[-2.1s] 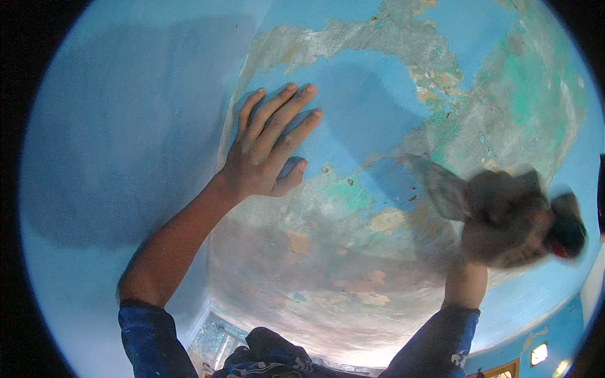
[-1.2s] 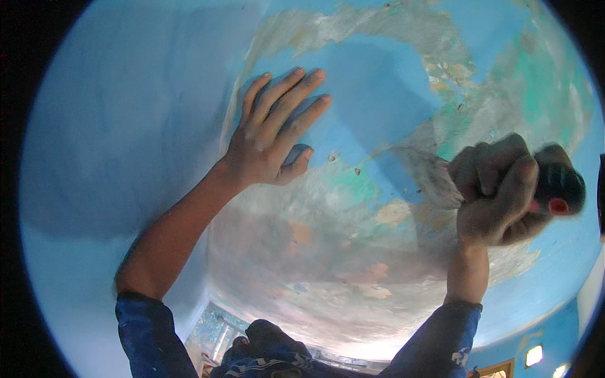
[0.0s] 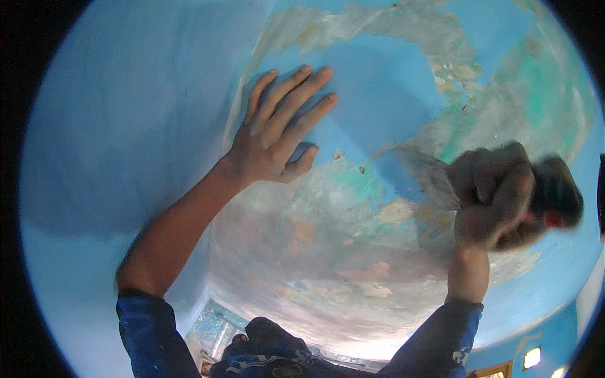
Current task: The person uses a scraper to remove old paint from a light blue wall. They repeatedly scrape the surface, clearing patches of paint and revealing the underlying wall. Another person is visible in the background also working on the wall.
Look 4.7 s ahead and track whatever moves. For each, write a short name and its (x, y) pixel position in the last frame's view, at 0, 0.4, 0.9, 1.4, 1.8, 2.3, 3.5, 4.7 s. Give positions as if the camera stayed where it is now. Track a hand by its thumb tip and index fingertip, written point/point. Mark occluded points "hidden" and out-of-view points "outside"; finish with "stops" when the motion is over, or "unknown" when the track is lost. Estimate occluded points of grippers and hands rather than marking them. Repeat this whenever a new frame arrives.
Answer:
metal paint scraper with black and red handle: (473, 183) (473, 193) (464, 189) (463, 182) (452, 175) (476, 197) (419, 221) (318, 262)
right hand: (556, 196)/(513, 195) (525, 178)/(494, 181) (533, 195)/(508, 185) (506, 169)/(491, 183) (549, 220)/(509, 219) (552, 203)/(520, 199) (440, 265)/(459, 203) (326, 288)/(326, 271)

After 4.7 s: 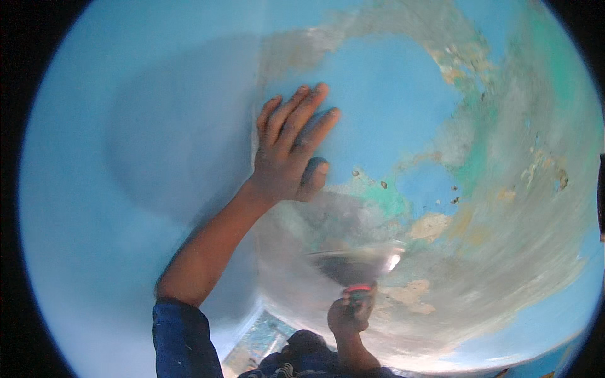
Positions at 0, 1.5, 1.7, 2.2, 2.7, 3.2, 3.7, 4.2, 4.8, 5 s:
metal paint scraper with black and red handle: (357, 282) (347, 247) (350, 248) (354, 249) (356, 250) (358, 250) (371, 249) (397, 283) (402, 312) (426, 311)
left hand: (325, 156)/(336, 112) (344, 189)/(356, 192) (348, 202)/(363, 205) (347, 203)/(375, 199) (348, 212)/(375, 196) (350, 209)/(380, 192) (364, 210)/(400, 187) (381, 247)/(408, 241) (364, 190)/(394, 177) (345, 155)/(358, 131)
right hand: (363, 309)/(366, 291) (341, 254)/(326, 245) (342, 255)/(327, 247) (345, 253)/(327, 246) (352, 251)/(329, 253) (351, 244)/(326, 275) (365, 247)/(338, 266) (371, 299)/(380, 289) (405, 332)/(424, 322) (432, 334)/(444, 331)

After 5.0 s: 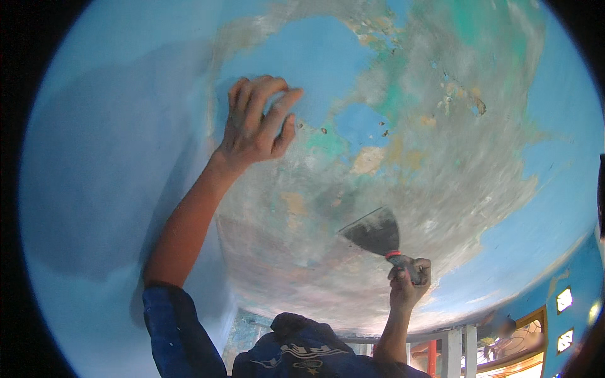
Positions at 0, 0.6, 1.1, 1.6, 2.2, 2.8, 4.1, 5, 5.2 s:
metal paint scraper with black and red handle: (389, 249) (380, 260) (391, 246) (315, 180) (267, 180) (261, 164) (282, 146) (239, 92) (225, 80)
left hand: (291, 112)/(299, 91) (283, 99)/(286, 75) (352, 257)/(339, 231) (333, 198)/(329, 183) (273, 178)/(251, 192) (294, 148)/(257, 168) (331, 129)/(272, 142) (286, 76)/(232, 83) (279, 65)/(222, 73)
right hand: (402, 267)/(412, 265) (403, 260)/(407, 250) (404, 278)/(410, 262) (331, 225)/(333, 211) (369, 225)/(373, 221) (409, 233)/(389, 221) (383, 246)/(365, 240) (399, 237)/(389, 235) (428, 232)/(399, 234)

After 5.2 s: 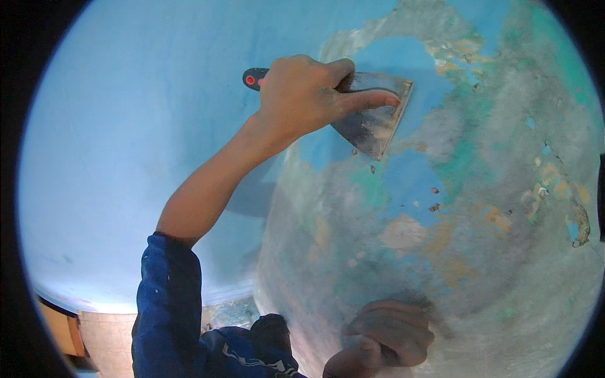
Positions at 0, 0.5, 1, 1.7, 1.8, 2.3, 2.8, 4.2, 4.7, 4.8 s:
metal paint scraper with black and red handle: (333, 98) (344, 107) (358, 110) (330, 117) (340, 139) (321, 128) (325, 141) (363, 173) (348, 151) (329, 122)
left hand: (382, 108)/(335, 92) (392, 121)/(345, 98) (407, 142)/(365, 104) (377, 150)/(338, 118) (377, 165)/(339, 132) (366, 163)/(329, 134) (367, 169)/(328, 143) (374, 139)/(359, 179) (331, 83)/(354, 103) (332, 49)/(359, 80)
right hand: (374, 339)/(363, 322) (353, 320)/(351, 308) (350, 303)/(345, 294) (338, 300)/(340, 295) (336, 299)/(340, 294) (332, 289)/(336, 288) (335, 288)/(339, 282) (318, 261)/(322, 253) (305, 213)/(358, 165) (283, 162)/(329, 105)

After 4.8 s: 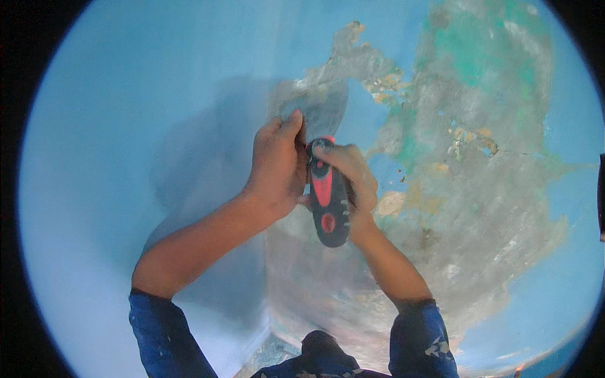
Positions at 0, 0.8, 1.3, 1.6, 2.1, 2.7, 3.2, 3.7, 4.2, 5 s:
metal paint scraper with black and red handle: (322, 156) (473, 138) (442, 135) (435, 138) (456, 155) (476, 168) (468, 154) (457, 151) (445, 132) (426, 129)
left hand: (303, 102)/(323, 117) (314, 147)/(317, 106) unknown
right hand: (300, 195)/(326, 147) (506, 112)/(496, 86) (462, 107)/(463, 100) (448, 107)/(456, 110) (448, 128)/(469, 121) (447, 132)/(472, 125) (439, 123)/(465, 114) (420, 116)/(442, 108) (427, 102)/(450, 96) (396, 116)/(419, 101)

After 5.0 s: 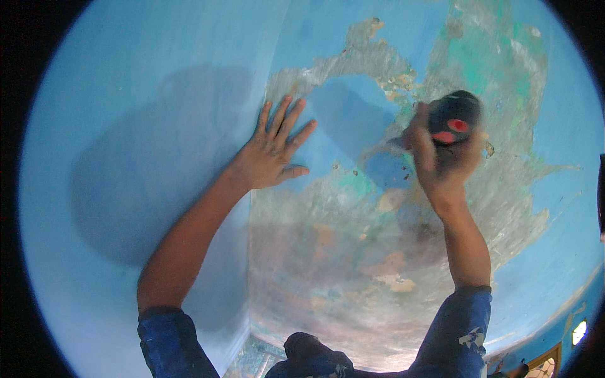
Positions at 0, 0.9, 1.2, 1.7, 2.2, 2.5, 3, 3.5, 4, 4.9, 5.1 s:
metal paint scraper with black and red handle: (435, 129) (425, 124) (440, 126) (417, 123) (416, 127) (443, 132) (421, 131) (426, 125) (435, 129) (425, 134) (424, 128)
right hand: (406, 114)/(429, 101) (399, 114)/(429, 90) (392, 113)/(424, 88) (391, 111)/(422, 88) (389, 115)/(411, 104) (390, 120)/(419, 99) (394, 120)/(421, 100) (394, 116)/(420, 94) (385, 121)/(413, 96) (376, 130)/(408, 98) (371, 131)/(400, 99)

